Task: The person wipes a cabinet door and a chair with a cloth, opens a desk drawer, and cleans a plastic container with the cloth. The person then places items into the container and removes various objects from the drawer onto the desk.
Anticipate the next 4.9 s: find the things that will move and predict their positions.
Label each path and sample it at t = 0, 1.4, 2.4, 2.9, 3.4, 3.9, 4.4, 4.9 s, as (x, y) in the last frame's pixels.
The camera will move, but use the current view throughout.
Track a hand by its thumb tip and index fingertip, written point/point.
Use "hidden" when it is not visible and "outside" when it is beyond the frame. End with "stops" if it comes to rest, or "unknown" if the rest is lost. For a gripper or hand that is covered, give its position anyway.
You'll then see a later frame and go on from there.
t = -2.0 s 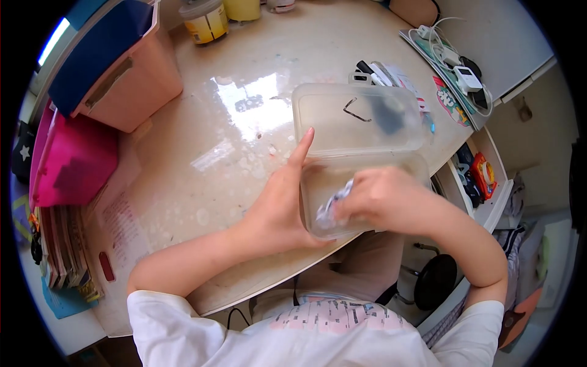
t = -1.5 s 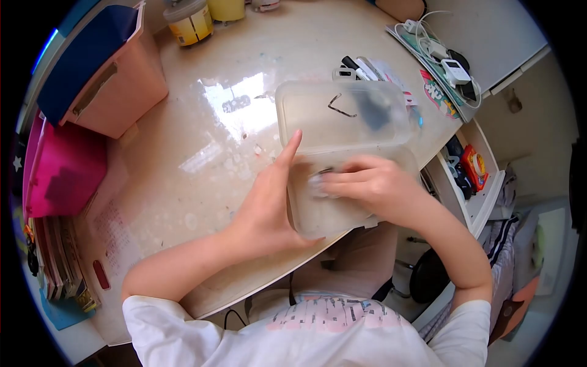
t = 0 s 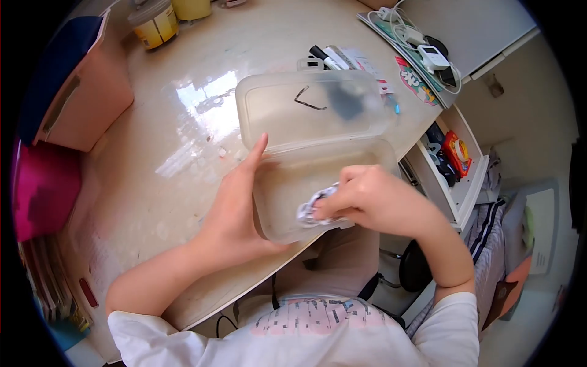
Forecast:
white cloth: (316, 207) (294, 176) (347, 204) (275, 164) (308, 149) (276, 190) (289, 228) (304, 220)
left hand: (286, 239)/(264, 134) (290, 240)/(265, 134) (288, 240)/(266, 134) (289, 239)/(265, 132) (291, 236)/(259, 124) (293, 234)/(253, 121) (293, 235)/(255, 125) (285, 231)/(266, 152)
right hand: (344, 213)/(321, 208) (312, 187)/(298, 178) (372, 204)/(362, 193) (312, 177)/(299, 171) (336, 163)/(318, 156) (273, 186)/(266, 177) (300, 230)/(292, 223) (293, 255)/(283, 238)

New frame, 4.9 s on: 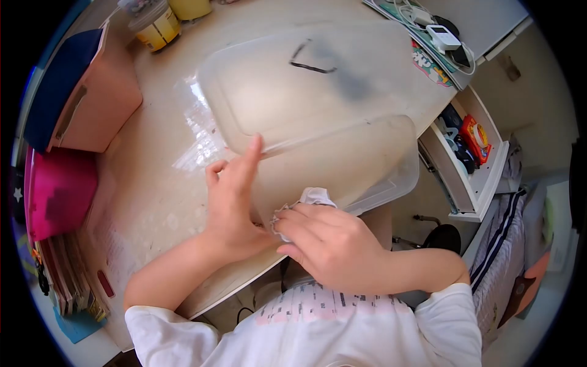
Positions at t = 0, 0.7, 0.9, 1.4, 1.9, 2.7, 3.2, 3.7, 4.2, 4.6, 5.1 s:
clear plastic hinged container: (316, 133) (325, 128) (321, 141) (320, 147) (327, 148) (321, 146) (321, 144) (325, 146) (318, 130) (298, 180) (306, 175)
white cloth: (305, 207) (385, 177) (399, 132) (389, 167) (391, 195) (354, 133) (373, 124) (357, 131) (445, 118) (303, 140) (273, 156)
left hand: (290, 220)/(259, 139) (291, 218)/(258, 123) (298, 229)/(256, 121) (295, 232)/(262, 126) (297, 232)/(261, 125) (293, 233)/(253, 122) (294, 236)/(252, 123) (300, 236)/(253, 122) (292, 226)/(230, 141) (295, 264)/(221, 187) (207, 128)/(242, 121)
right hand: (294, 244)/(283, 226) (386, 201)/(380, 182) (409, 173)/(400, 160) (406, 190)/(396, 179) (403, 207)/(387, 200) (370, 149)/(352, 137) (381, 144)/(363, 132) (365, 152)/(347, 143) (448, 125)/(467, 114) (318, 160)/(319, 151) (313, 165)/(288, 157)

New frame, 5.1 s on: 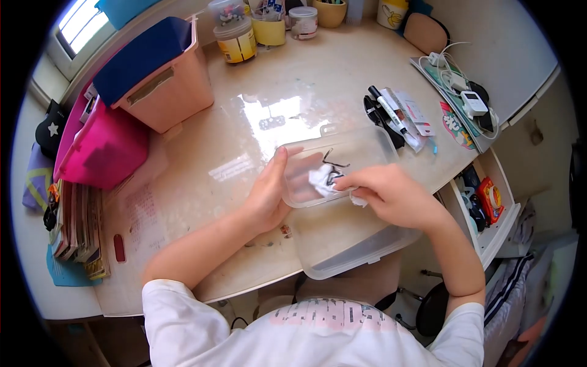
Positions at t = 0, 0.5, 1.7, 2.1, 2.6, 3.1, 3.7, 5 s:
clear plastic hinged container: (347, 202) (350, 215) (344, 201) (344, 206) (344, 203) (341, 200) (346, 202) (343, 198)
white cloth: (327, 180) (306, 199) (305, 154) (290, 163) (342, 177) (368, 165) (379, 151) (378, 170)
left hand: (281, 145)/(304, 148) (276, 142)/(314, 143) (269, 139)/(309, 137) (261, 140)/(307, 137) (277, 141)/(306, 134) (272, 140)/(303, 130) (279, 140)/(310, 134) (290, 163)/(293, 134)
right hand: (356, 194)/(338, 184) (327, 207)/(309, 202) (338, 167)/(321, 158) (317, 182)/(303, 177) (366, 177)/(351, 173) (391, 180)/(374, 173) (396, 162)/(387, 152) (395, 175)/(385, 163)

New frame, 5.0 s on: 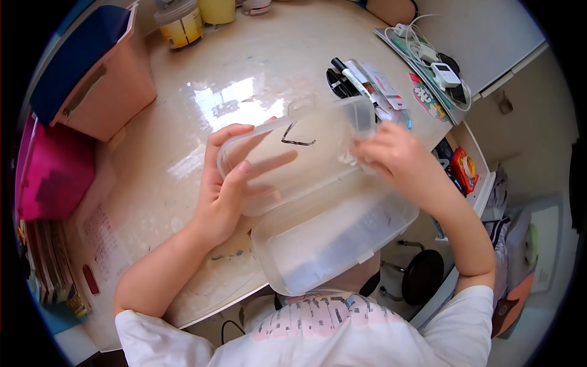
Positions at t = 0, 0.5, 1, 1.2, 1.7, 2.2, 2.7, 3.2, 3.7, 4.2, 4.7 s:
clear plastic hinged container: (318, 195) (303, 189) (305, 194) (307, 193) (303, 184) (304, 152) (315, 172) stops
white cloth: (353, 153) (281, 211) (242, 220) (265, 220) (244, 194) (440, 92) (317, 188) (372, 147) (346, 175) (356, 203) (273, 219)
left hand: (248, 159)/(248, 122) (216, 167)/(242, 127) (194, 145)/(238, 118) (201, 141)/(245, 118) (193, 140)/(240, 114) (253, 189)/(252, 137) (285, 252)/(294, 192) (292, 259)/(295, 185) (289, 255)/(278, 193) (292, 253)/(285, 194) (284, 248)/(268, 195)
right hand: (374, 158)/(361, 144) (329, 219)/(286, 212) (269, 222)/(263, 218) (280, 209)/(266, 205) (267, 193)/(233, 176) (444, 100)/(440, 77) (321, 220)/(314, 192) (368, 183)/(375, 169) (350, 208)/(339, 195) (356, 212)/(357, 206) (296, 240)/(301, 235)

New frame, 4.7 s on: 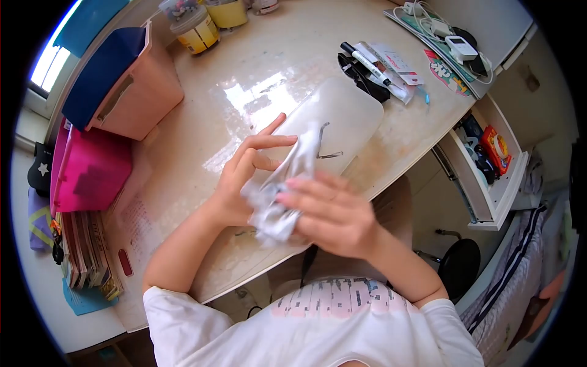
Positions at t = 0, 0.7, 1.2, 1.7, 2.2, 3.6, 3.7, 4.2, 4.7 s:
clear plastic hinged container: (319, 147) (301, 141) (313, 145) (308, 149) (295, 143) (275, 123) (272, 125) (284, 125) (326, 138)
white cloth: (283, 191) (258, 166) (308, 164) (311, 100) (297, 128) (315, 67) (306, 70) (315, 79) (400, 101)
left hand: (297, 221)/(277, 169) (295, 200)/(268, 119) (305, 219)/(281, 132) (319, 217)/(261, 155) (293, 209)/(232, 139) (274, 189)/(230, 122) (273, 188)/(227, 121) (271, 187)/(238, 121) (246, 195)/(268, 141)
right hand: (305, 212)/(309, 206) (272, 194)/(267, 179) (334, 171)/(330, 161) (312, 131)/(304, 106) (307, 164)/(302, 142) (310, 108)/(302, 92) (298, 120)/(290, 101) (329, 79)/(318, 66) (403, 140)/(407, 96)

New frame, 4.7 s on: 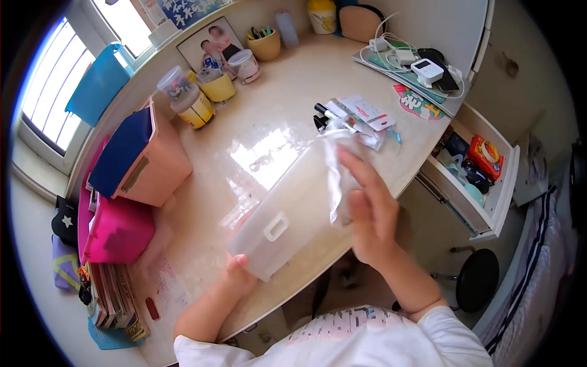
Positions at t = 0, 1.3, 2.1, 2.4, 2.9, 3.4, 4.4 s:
clear plastic hinged container: (293, 206) (278, 220) (236, 238) (225, 234) (244, 213) (248, 215) (251, 216)
white cloth: (339, 170) (311, 174) (255, 237) (259, 209) (229, 208) (249, 195) (270, 193)
left hand: (243, 252)/(261, 208) (289, 280)/(241, 212) (277, 266)/(199, 223) (255, 270)/(182, 232) (260, 244)/(196, 206) (247, 247)/(212, 202) (262, 253)/(226, 217)
right hand: (349, 199)/(343, 165) (315, 194)/(312, 175) (258, 261)/(251, 235) (269, 226)/(256, 200) (241, 237)/(230, 225) (259, 221)/(249, 208) (274, 208)/(261, 187)

